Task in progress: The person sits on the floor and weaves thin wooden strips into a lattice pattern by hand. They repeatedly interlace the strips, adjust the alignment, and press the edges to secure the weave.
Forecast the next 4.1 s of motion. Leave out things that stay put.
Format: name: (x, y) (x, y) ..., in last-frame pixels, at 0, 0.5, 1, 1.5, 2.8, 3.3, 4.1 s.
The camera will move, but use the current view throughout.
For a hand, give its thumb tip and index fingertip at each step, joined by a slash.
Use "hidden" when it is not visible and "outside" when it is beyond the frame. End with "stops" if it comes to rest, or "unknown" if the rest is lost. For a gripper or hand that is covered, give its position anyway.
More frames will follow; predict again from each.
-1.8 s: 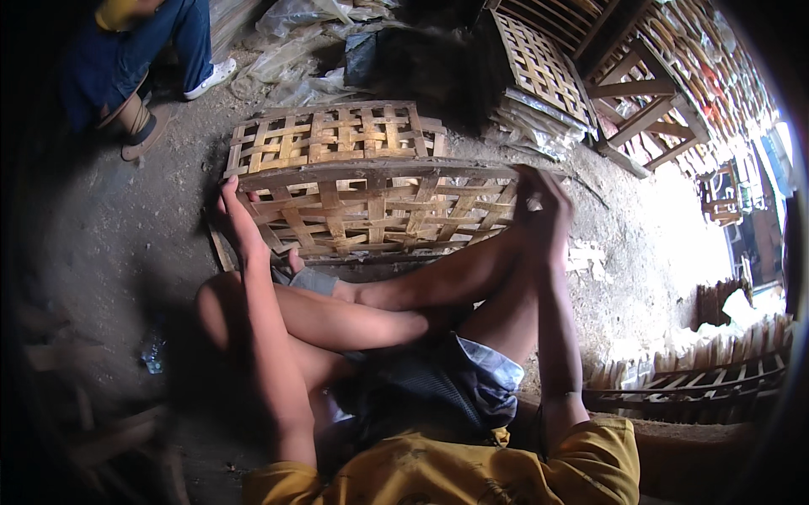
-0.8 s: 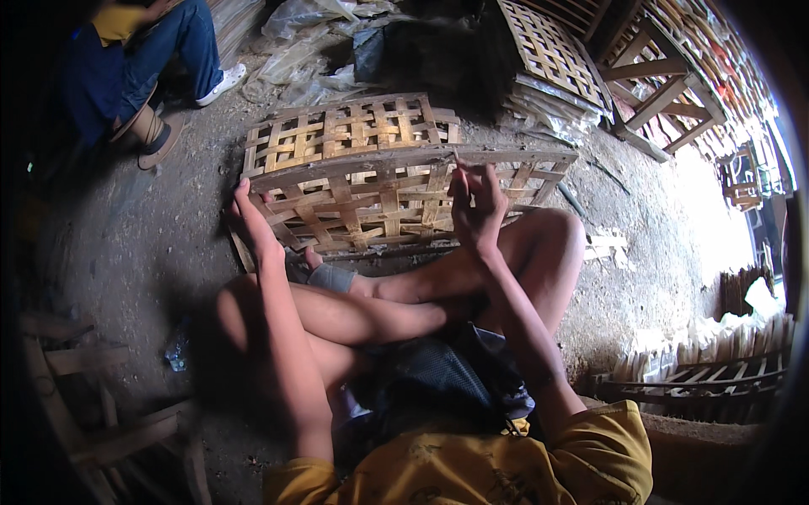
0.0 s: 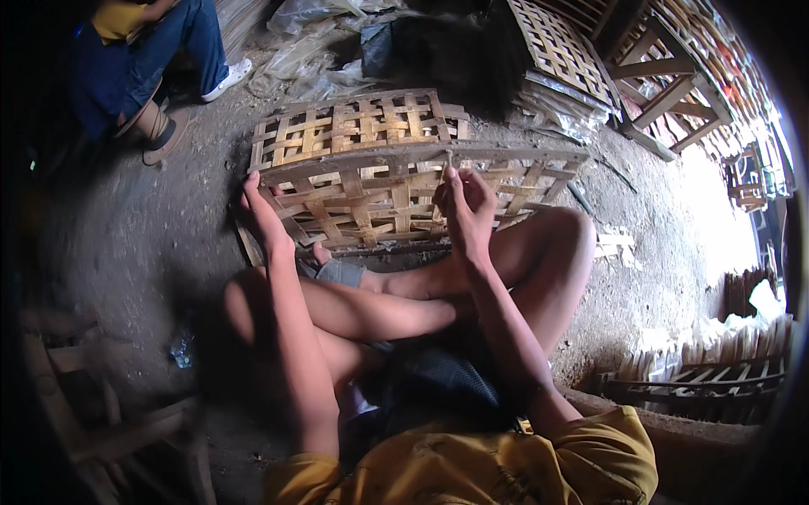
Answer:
right hand: (449, 173)/(444, 187) (447, 178)/(440, 192) (445, 185)/(437, 203) (455, 170)/(443, 191) (479, 170)/(471, 172) (419, 181)/(413, 189) (455, 170)/(440, 181)

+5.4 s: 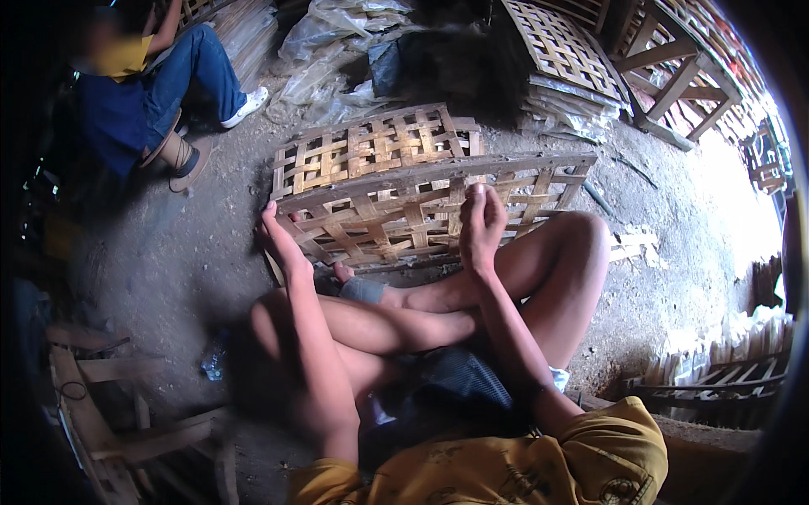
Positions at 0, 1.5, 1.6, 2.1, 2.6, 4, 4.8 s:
left hand: (266, 205)/(280, 205) (267, 202)/(283, 203) (270, 200)/(285, 198) (274, 197)/(285, 197) (278, 196)/(290, 193) (266, 206)/(261, 202) (267, 200)/(281, 198)
right hand: (477, 186)/(463, 195) (584, 156)/(583, 173) (584, 149)/(587, 167) (461, 165)/(462, 164) (555, 154)/(559, 166) (318, 309)/(280, 288) (502, 173)/(500, 175)

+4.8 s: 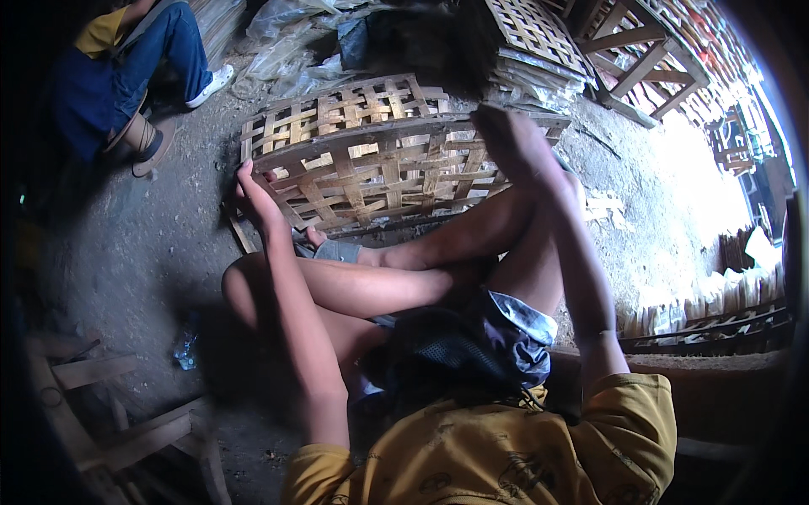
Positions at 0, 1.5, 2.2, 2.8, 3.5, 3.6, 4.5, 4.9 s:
left hand: (241, 160)/(254, 160) (244, 162)/(257, 162) (251, 158)/(264, 161) (251, 157)/(265, 159) (250, 156)/(271, 163) (257, 151)/(277, 160) (260, 146)/(278, 159) (251, 152)/(266, 163)
right hand: (481, 123)/(479, 127) (499, 106)/(507, 114) (543, 96)/(552, 104) (522, 95)/(533, 101) (512, 151)/(508, 157) (505, 145)/(500, 152) (406, 161)/(416, 166) (462, 156)/(461, 167)

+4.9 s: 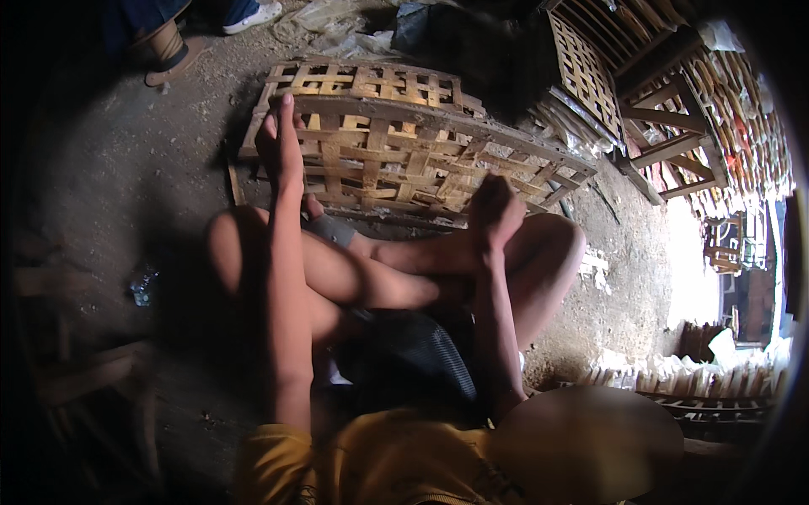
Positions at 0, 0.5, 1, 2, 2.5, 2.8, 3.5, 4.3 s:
woven bamboo lattice panel: (421, 164) (434, 168) (447, 179) (428, 165) (426, 164) (427, 161) (409, 162) (412, 165)
left hand: (285, 95)/(293, 112) (298, 95)/(307, 113) (319, 95)/(328, 118) (290, 92)/(302, 111) (290, 93)/(299, 111) (292, 94)/(302, 117) (289, 102)/(299, 125) (310, 98)/(319, 115)
right hand: (491, 177)/(486, 187) (478, 177)/(477, 179) (439, 180)/(439, 186) (413, 181)/(414, 184) (430, 167)/(429, 183) (432, 170)/(448, 175) (354, 87)/(363, 90) (411, 91)/(423, 94)

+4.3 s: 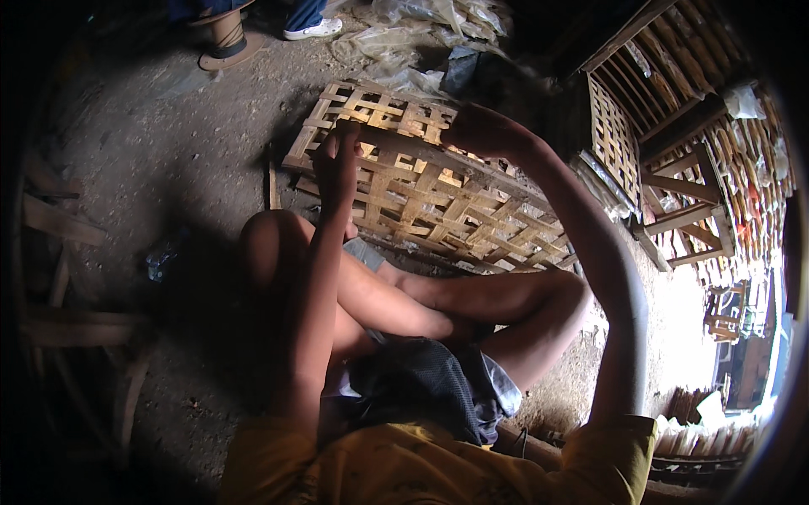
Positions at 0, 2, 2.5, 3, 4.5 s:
left hand: (350, 128)/(354, 146) (329, 125)/(337, 143) (333, 124)/(339, 136) (322, 124)/(331, 139) (328, 123)/(340, 135)
right hand: (443, 139)/(450, 142) (473, 160)/(481, 172) (582, 202)/(588, 204) (514, 183)/(520, 192) (495, 168)/(496, 171)

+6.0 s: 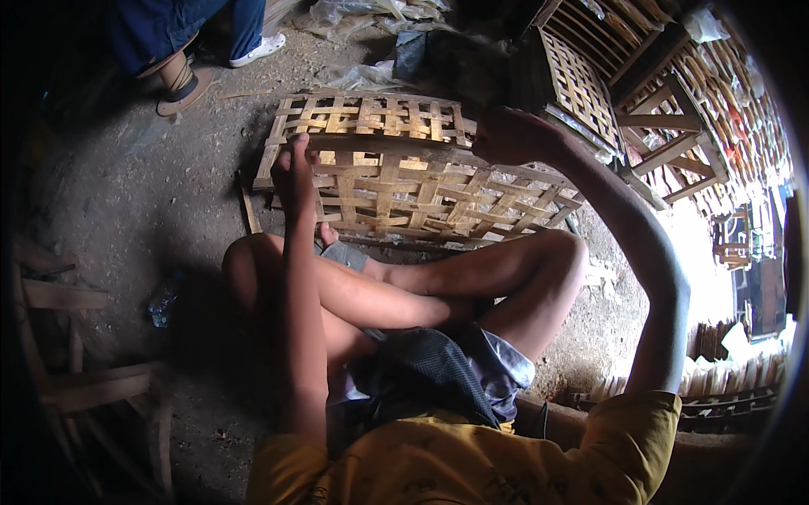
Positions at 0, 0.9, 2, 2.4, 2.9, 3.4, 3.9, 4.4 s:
right hand: (481, 148)/(489, 147) (519, 160)/(520, 162) (568, 156)/(572, 162) (517, 155)/(519, 154) (515, 154)/(522, 155) (511, 158)/(514, 155) (524, 158)/(529, 157) (554, 168)/(560, 176)

